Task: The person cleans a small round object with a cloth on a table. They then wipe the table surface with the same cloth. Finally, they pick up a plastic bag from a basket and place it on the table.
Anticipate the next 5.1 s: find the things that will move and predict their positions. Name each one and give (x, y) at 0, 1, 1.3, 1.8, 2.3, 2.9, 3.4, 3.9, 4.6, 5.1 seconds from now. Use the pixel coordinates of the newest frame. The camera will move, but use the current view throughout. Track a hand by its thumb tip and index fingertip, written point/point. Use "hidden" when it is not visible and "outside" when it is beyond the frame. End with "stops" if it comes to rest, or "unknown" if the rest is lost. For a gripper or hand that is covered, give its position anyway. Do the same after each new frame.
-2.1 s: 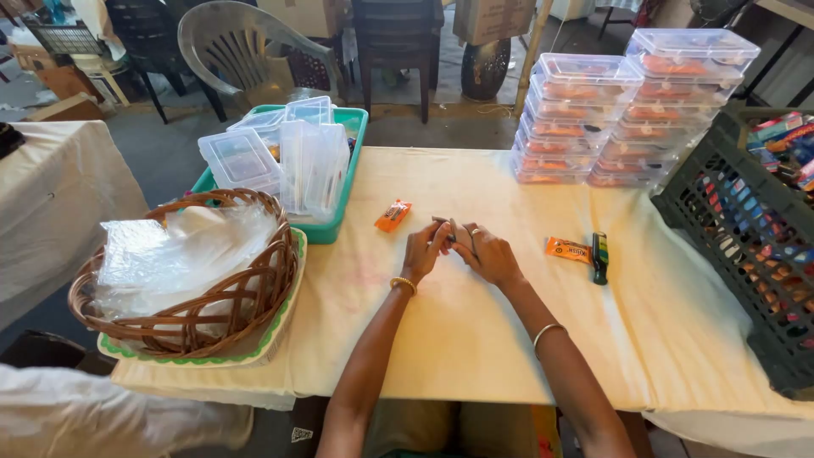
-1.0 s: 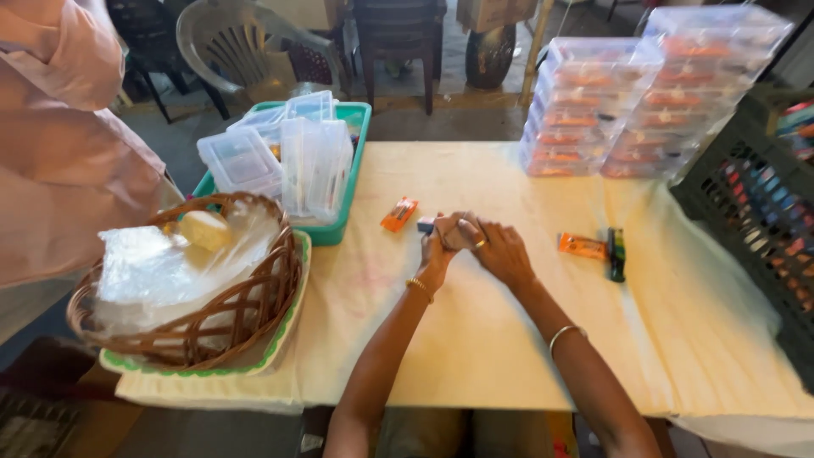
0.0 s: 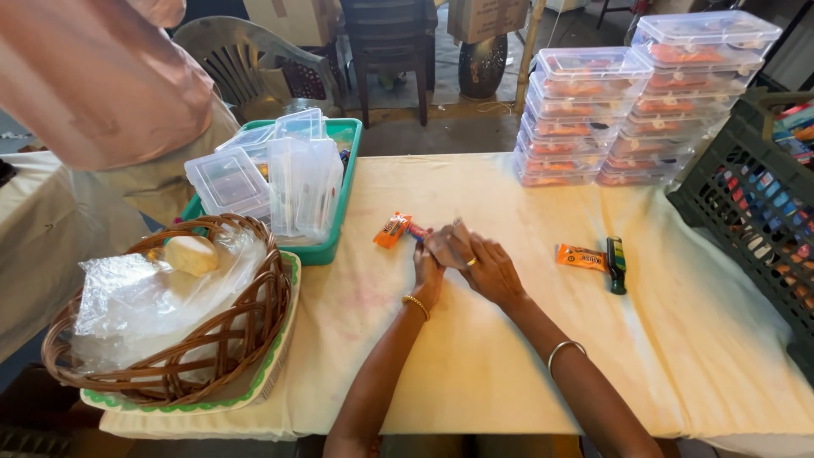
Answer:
small brown cloth: (446, 244) (451, 241) (483, 236) (470, 246) (453, 241) (460, 237) (471, 270) (498, 233) (560, 207) (541, 244)
red toothpaste box: (418, 233) (448, 255) (480, 263) (464, 261) hidden hidden (457, 244) (467, 245) (441, 237) (423, 231)
orange sachet: (392, 230) (392, 230) (392, 230) (392, 230) (392, 230) (392, 230) (392, 230) (392, 230) (400, 226) (409, 224)
left hand: (460, 240)/(467, 239) (456, 247)/(455, 248) (471, 245)/(469, 249) (461, 249)/(452, 241) (453, 244)/(450, 236) (450, 242)/(455, 238) (436, 229)/(442, 228) (449, 245)/(441, 240) (429, 241)/(422, 220) (472, 245)/(451, 215)
right hand: (458, 265)/(453, 235) (459, 259)/(454, 237) (497, 239)/(502, 249) (473, 252)/(469, 235) (456, 258)/(452, 232) (459, 257)/(456, 231) (466, 248)/(471, 254) (503, 236)/(512, 236) (570, 225)/(569, 206) (548, 264)/(560, 238)

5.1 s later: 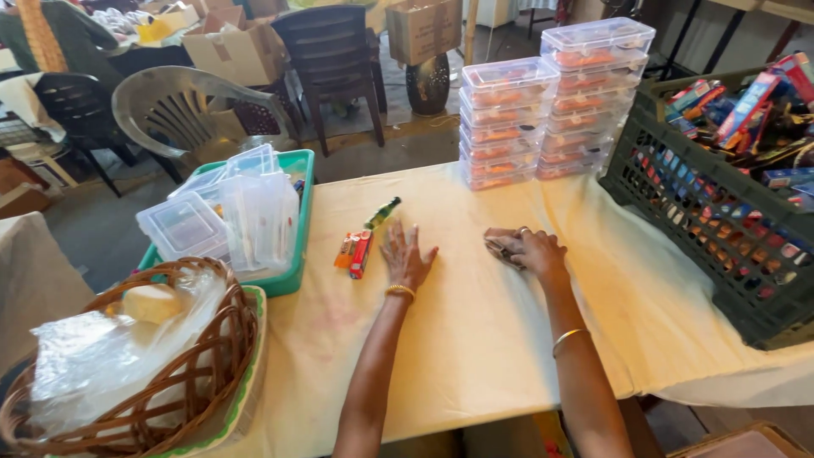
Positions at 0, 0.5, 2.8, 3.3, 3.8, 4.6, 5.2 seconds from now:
small brown cloth: (502, 242) (499, 216) hidden hidden hidden (465, 176) (434, 200)
small dark green bottle: (383, 212) (395, 203) (457, 244) (457, 244) (459, 243) (457, 242) (455, 236)
small round brown object: hidden hidden hidden hidden hidden (422, 184) (445, 182)
left hand: (437, 250)/(414, 224) (407, 210)/(394, 201) (455, 257)/(455, 235) stops
right hand: (511, 260)/(519, 234) (514, 231)/(510, 212) unknown

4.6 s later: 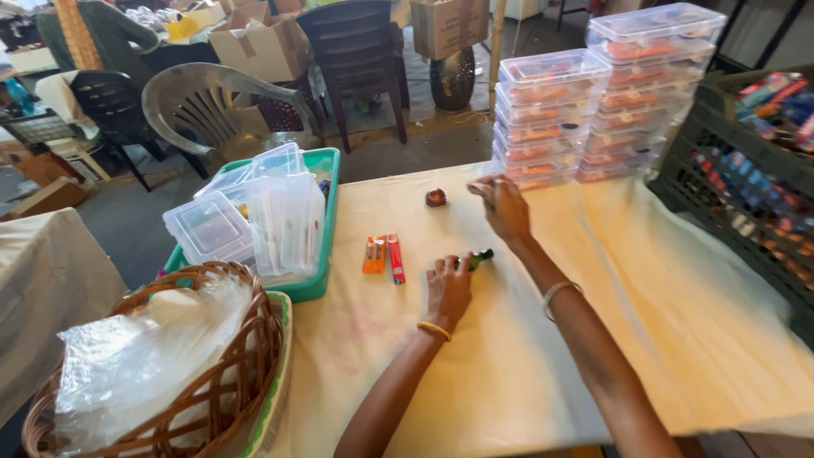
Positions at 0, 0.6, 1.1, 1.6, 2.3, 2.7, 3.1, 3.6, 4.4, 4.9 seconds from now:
small brown cloth: (482, 188) (449, 212) (542, 212) (500, 221) (437, 253) (442, 261) (454, 253) (461, 247) (441, 261) (452, 244)
small dark green bottle: (474, 260) (474, 255) (454, 241) (458, 254) (448, 264) (442, 269) (449, 266) (452, 263) (425, 248) (442, 257)
small round brown object: (436, 197) (461, 193) (514, 208) (593, 230) stops
left hand: (470, 274)/(470, 251) (471, 271)/(468, 248) (453, 253)/(438, 226) (460, 266)/(447, 249) (438, 247)/(440, 249) (431, 248)/(435, 244) (437, 246)/(435, 243) (438, 245)/(435, 241) (434, 246)/(446, 245) (429, 248)/(447, 264)
right hand: (483, 195)/(481, 186) (449, 217)/(453, 206) (543, 217)/(555, 203) (510, 229)/(506, 213) (449, 280)/(443, 247) (452, 273)/(456, 257) (459, 262)/(456, 257) (464, 256)/(474, 253) (459, 273)/(451, 253) (463, 265)/(466, 228)

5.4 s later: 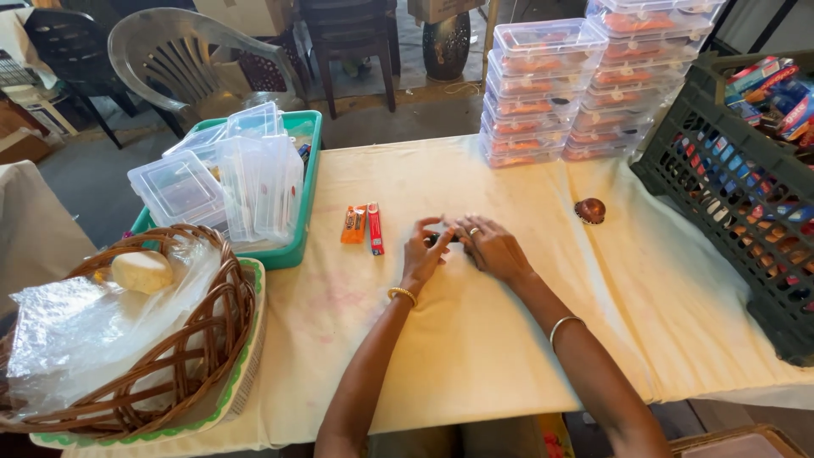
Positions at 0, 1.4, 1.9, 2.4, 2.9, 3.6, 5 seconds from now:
small brown cloth: (455, 228) (457, 230) (448, 215) (432, 215) (433, 224) (449, 239) (467, 220)
small dark green bottle: (434, 239) (441, 230) (419, 217) (430, 233) (429, 241) (434, 239) (440, 222)
left hand: (450, 229)/(440, 222) (423, 217)/(426, 219) (421, 218)/(429, 222) (427, 223)/(432, 236) (422, 222)/(429, 231) (421, 225)/(434, 232) (434, 225)/(429, 214)
right hand: (465, 241)/(460, 219) (462, 220)/(462, 237) (458, 225)/(459, 204) (439, 233)/(443, 209) (435, 237)/(442, 223) (454, 228)/(458, 229) (473, 219)/(480, 214)

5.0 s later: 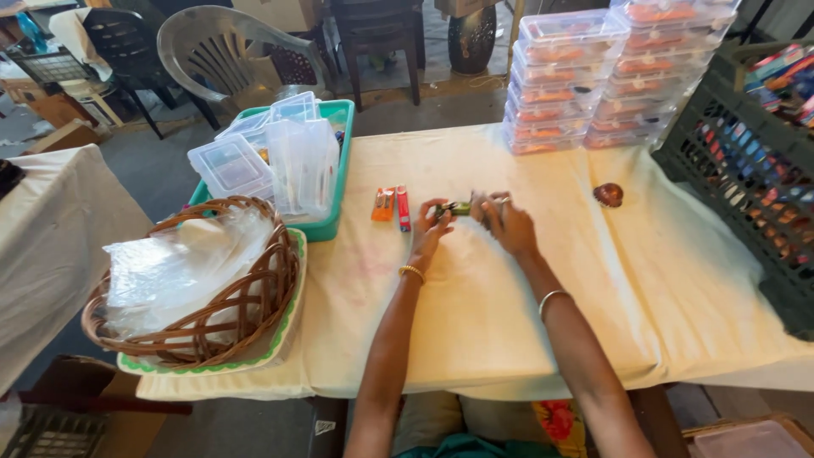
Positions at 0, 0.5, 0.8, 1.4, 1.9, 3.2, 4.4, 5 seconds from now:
small brown cloth: (480, 206) (456, 212) (456, 199) (451, 189) (438, 209) (470, 201) (446, 209) (435, 207)
small dark green bottle: (454, 209) (437, 211) (438, 208) (443, 229) (455, 214) (456, 220) (444, 223) (477, 221)
left hand: (448, 211)/(444, 201) (431, 207)/(433, 197) (443, 213)/(439, 204) (436, 214)/(449, 219) (425, 212)/(442, 218) (446, 229)/(434, 215) (444, 225)/(439, 219) (441, 217)/(440, 225)
right hand: (486, 205)/(493, 201) (461, 216)/(466, 200) (464, 216)/(466, 197) (460, 214)/(463, 187) (444, 237)/(437, 208) (481, 213)/(469, 193) (465, 227)/(445, 204) (447, 234)/(442, 206)

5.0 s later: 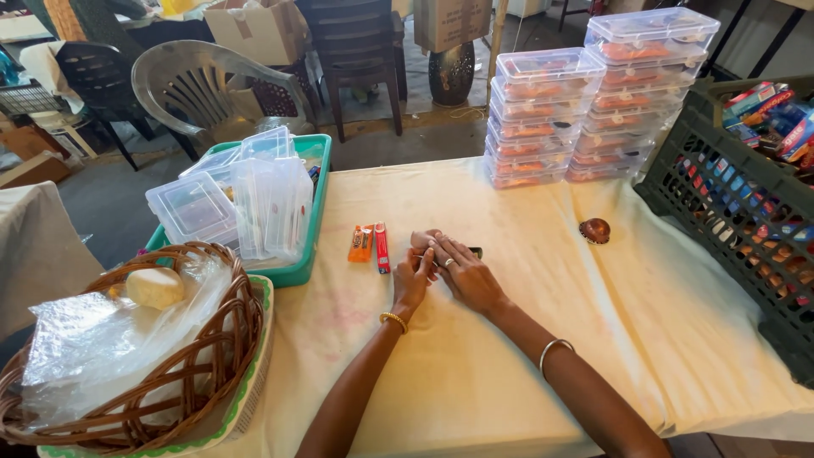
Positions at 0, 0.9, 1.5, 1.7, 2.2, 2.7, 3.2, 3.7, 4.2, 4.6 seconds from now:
small brown cloth: (426, 240) (439, 237) (435, 238) (467, 229) (456, 234) (446, 234) (424, 239) (430, 248) (439, 247) (443, 239)
small dark green bottle: (468, 253) (439, 255) (438, 260) (451, 257) (447, 256) (442, 257) (462, 247) (428, 264) (436, 263) (442, 253)
left hand: (432, 250)/(431, 258) (431, 256)/(426, 254) (433, 257)/(430, 256) (436, 259)/(432, 257) (436, 258)/(431, 255) (433, 258)/(430, 256) (435, 255)/(430, 253) (436, 262)/(430, 256) (440, 267)/(437, 255) (434, 253)/(429, 252)
right hand: (439, 268)/(433, 239) (459, 266)/(448, 236) (451, 265)/(445, 239) (473, 254)/(479, 231) (460, 260)/(464, 235) (458, 263)/(456, 238) (454, 266)/(435, 249) (455, 266)/(443, 243) (453, 261)/(437, 244) (458, 258)/(452, 235)

